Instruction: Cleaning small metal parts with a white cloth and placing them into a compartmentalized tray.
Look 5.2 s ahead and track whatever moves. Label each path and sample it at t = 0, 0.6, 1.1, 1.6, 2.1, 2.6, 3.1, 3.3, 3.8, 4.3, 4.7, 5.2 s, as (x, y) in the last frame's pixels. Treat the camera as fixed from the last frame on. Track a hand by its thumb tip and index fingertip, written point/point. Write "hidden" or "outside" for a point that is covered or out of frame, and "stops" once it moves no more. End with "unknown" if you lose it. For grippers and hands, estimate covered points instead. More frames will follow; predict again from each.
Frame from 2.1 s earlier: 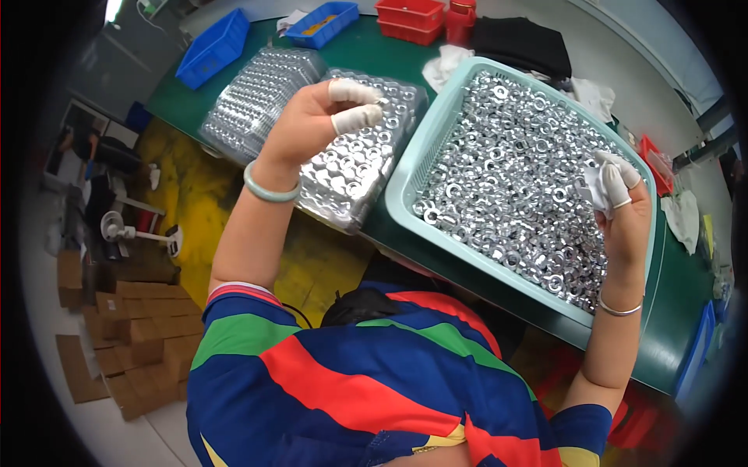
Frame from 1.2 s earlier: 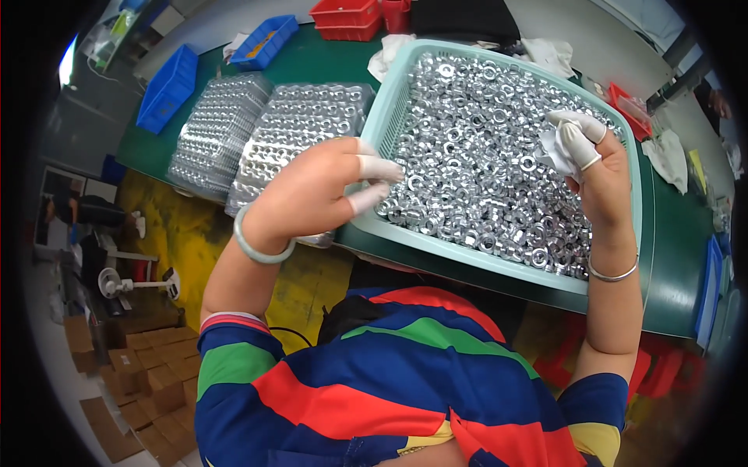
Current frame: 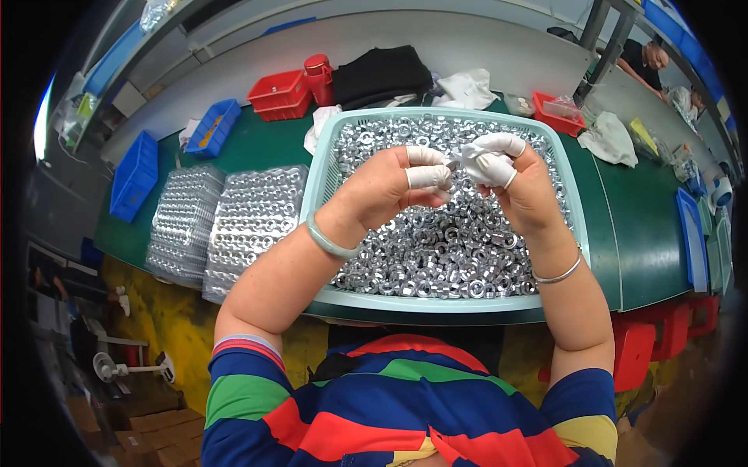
small white cloth: (477, 163) (463, 185) (453, 189) (479, 176) (478, 187) (459, 215) (458, 210) (455, 202) (468, 189) (456, 181) (460, 190) (439, 223)
shiny metal nut: (452, 166) (447, 170) (443, 173) (439, 177) (362, 161) (234, 300) (236, 294) hidden hidden hidden hidden hidden
shiny metal nut: hidden hidden hidden hidden hidden hidden hidden hidden hidden (390, 235) (420, 196) hidden
left hand: (445, 170)/(450, 173) (440, 175)/(452, 169) (437, 178)/(452, 180) (425, 171)/(445, 180) (343, 167)/(361, 164) (230, 304)/(231, 297) (233, 300)/(237, 291) (253, 282)/(256, 269) (386, 251)/(380, 243) (382, 247)/(384, 238) (417, 205)/(421, 195) (429, 215)/(429, 208)
right hand: (483, 160)/(476, 143) (459, 168)/(453, 164) (447, 185)/(450, 174) (475, 156)/(465, 154) (474, 167)/(463, 159) (454, 196)/(443, 183) (453, 187)/(443, 172) (450, 186)/(441, 175) (463, 173)/(454, 167) (458, 176)/(450, 165) (459, 186)/(460, 176) (426, 225)/(438, 216)

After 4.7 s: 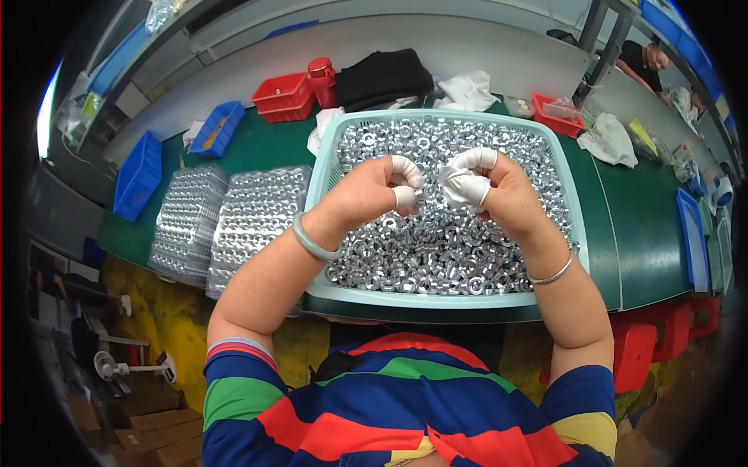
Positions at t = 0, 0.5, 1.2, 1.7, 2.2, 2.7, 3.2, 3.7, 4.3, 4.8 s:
small white cloth: (456, 184) (435, 215) (432, 229) (424, 246) (430, 224) (453, 190) (467, 161) (444, 188) (449, 188) (453, 193)
shiny metal nut: (418, 191) hidden hidden hidden hidden (432, 180) (421, 159) (430, 174) (432, 178) (403, 176)
left hand: (415, 200)/(419, 190) (426, 208)/(426, 201) (401, 239)/(399, 222) (404, 238)/(407, 222) (411, 209)/(415, 196) (424, 179)/(433, 176) (408, 156)/(420, 163) (417, 166)/(439, 183) (421, 169)/(439, 182) (387, 169)/(406, 174)
right hand: (454, 180)/(455, 171) (423, 217)/(434, 209) (420, 213)/(431, 207) (411, 243)/(427, 238) (419, 221)/(427, 208) (446, 191)/(448, 178) (464, 152)/(463, 147) (436, 179)/(431, 166) (445, 176)/(439, 164) (447, 177)/(442, 166)

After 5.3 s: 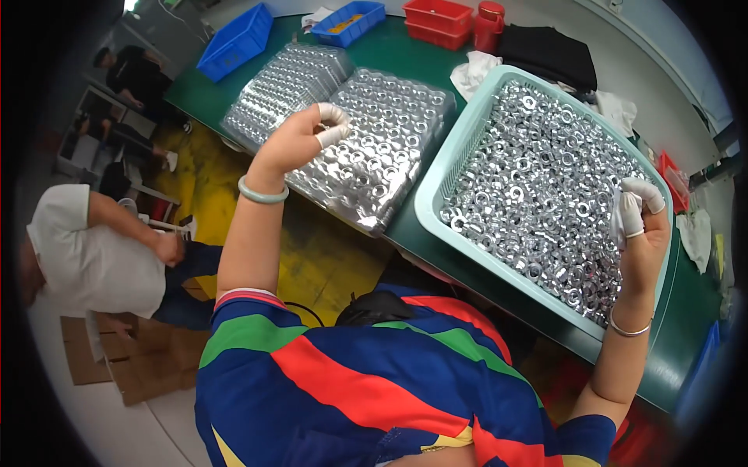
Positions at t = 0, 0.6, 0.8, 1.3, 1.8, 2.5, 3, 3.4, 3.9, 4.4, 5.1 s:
small white cloth: (622, 217) (614, 211) (617, 214) (622, 204) (625, 200) (627, 183) (623, 186) (620, 186) (624, 186) (638, 181) (614, 209)
shiny metal nut: (348, 126) (329, 161) (328, 168) hidden hidden hidden hidden hidden hidden hidden hidden
shiny metal nut: hidden hidden hidden hidden (563, 173) hidden hidden hidden (616, 171) (618, 156) (602, 192)
left hand: (344, 131)/(343, 127) (324, 166)/(328, 157) (323, 168)/(329, 159) (493, 185)/(499, 183) (554, 172)/(559, 174) (621, 179)/(625, 174) (620, 184)/(625, 176) (623, 170)/(628, 174) (616, 164)/(621, 172) (610, 142)/(618, 159) (597, 170)/(596, 188)
right hand: (625, 200)/(624, 184) (621, 194)/(621, 181) (625, 196)/(625, 182) (627, 189)/(625, 175) (632, 187)/(625, 166) (629, 173)/(628, 161) (629, 175)/(622, 166) (623, 176)/(625, 159) (623, 177)/(624, 166) (645, 168)/(638, 161) (618, 200)/(612, 183)

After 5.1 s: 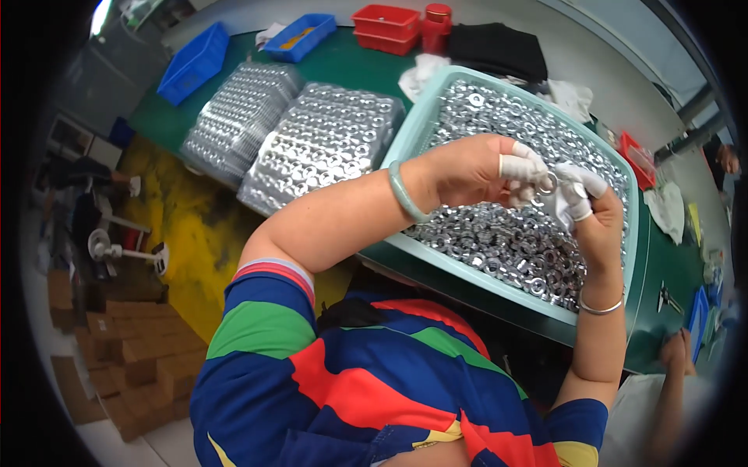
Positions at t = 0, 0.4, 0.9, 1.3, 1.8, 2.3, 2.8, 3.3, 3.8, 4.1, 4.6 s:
small white cloth: (565, 198) (555, 213) (556, 211) (554, 197) (567, 194) (580, 183) (576, 176) (584, 175) (601, 172) (594, 176) (566, 190)
shiny metal nut: (546, 183) (271, 165) (260, 189) hidden hidden hidden hidden hidden hidden hidden hidden
shiny metal nut: hidden hidden hidden (464, 188) (482, 182) hidden hidden hidden (589, 167) (576, 166) (294, 127)
left hand: (537, 162)/(539, 180) (265, 175)/(267, 166) (251, 191)/(258, 180) (402, 179)/(413, 168) (446, 192)/(449, 181) (580, 173)/(584, 171) (570, 171)/(576, 174) (578, 171)/(583, 171) (580, 164)/(583, 172) (570, 166)/(574, 168) (290, 126)/(296, 118)
right hand: (568, 188)/(560, 171) (568, 189)/(559, 172) (559, 197)/(554, 180) (562, 176)/(555, 161) (572, 177)/(564, 163) (576, 181)/(584, 158) (577, 175)/(571, 161) (584, 169)/(586, 155) (606, 158)/(607, 156) (599, 162)/(600, 160) (572, 180)/(574, 172)

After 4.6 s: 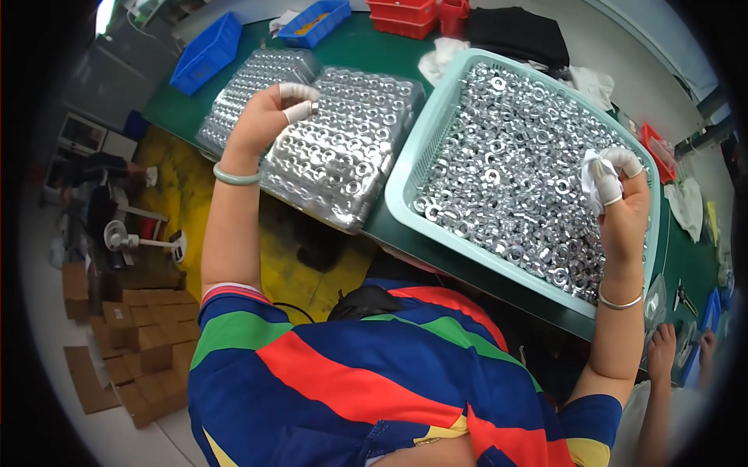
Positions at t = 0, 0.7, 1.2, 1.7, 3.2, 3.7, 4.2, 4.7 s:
small white cloth: (593, 179) (589, 179) (609, 161) (644, 170) (639, 167) (633, 163) (617, 157) (632, 157)
shiny metal nut: (314, 106) (273, 151) hidden hidden hidden hidden hidden hidden
shiny metal nut: hidden hidden hidden (569, 177) (608, 147) (606, 139) hidden hidden
left hand: (310, 106)/(316, 98) (270, 153)/(275, 145) (505, 178)/(511, 172) (563, 179)/(569, 173) (607, 145)/(616, 150) (598, 136)/(604, 142) (602, 152)/(605, 153) (625, 141)/(627, 153)
right hand: (599, 168)/(601, 160) (598, 168)/(597, 159) (612, 155)/(612, 150) (648, 173)/(646, 160) (635, 156)/(639, 151) (638, 148)/(634, 141) (615, 152)/(612, 142) (632, 148)/(625, 131)

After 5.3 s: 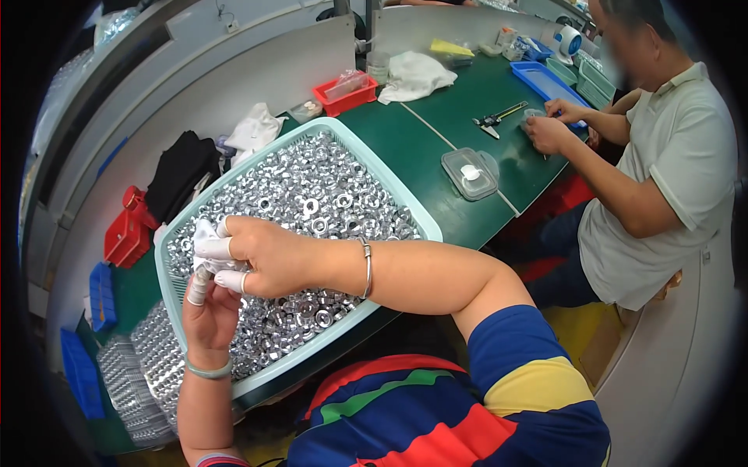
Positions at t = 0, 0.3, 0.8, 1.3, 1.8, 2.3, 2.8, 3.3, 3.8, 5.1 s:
small white cloth: (209, 245) (204, 253) (214, 238) (218, 265) (216, 258) (214, 274) (200, 292) (203, 285) (205, 317) (220, 357)
shiny metal nut: (205, 270) (204, 266) (204, 261) hidden hidden hidden hidden hidden (163, 345) (185, 460)
left hand: (199, 269)/(214, 247) (201, 275)/(209, 252) (192, 269)/(207, 250) (206, 278)/(221, 253) (202, 276)/(217, 250) (199, 275)/(209, 261) (196, 300)/(208, 278) (191, 297)/(206, 284) (158, 354)/(165, 344) (185, 463)/(182, 458)
right hand: (228, 277)/(207, 255) (228, 279)/(199, 267) (236, 264)/(216, 259) (222, 281)/(217, 266) (222, 274)/(213, 250) (223, 285)/(217, 261) (211, 307)/(201, 294) (201, 294)/(192, 285) (195, 316)/(196, 312) (203, 351)/(197, 335)

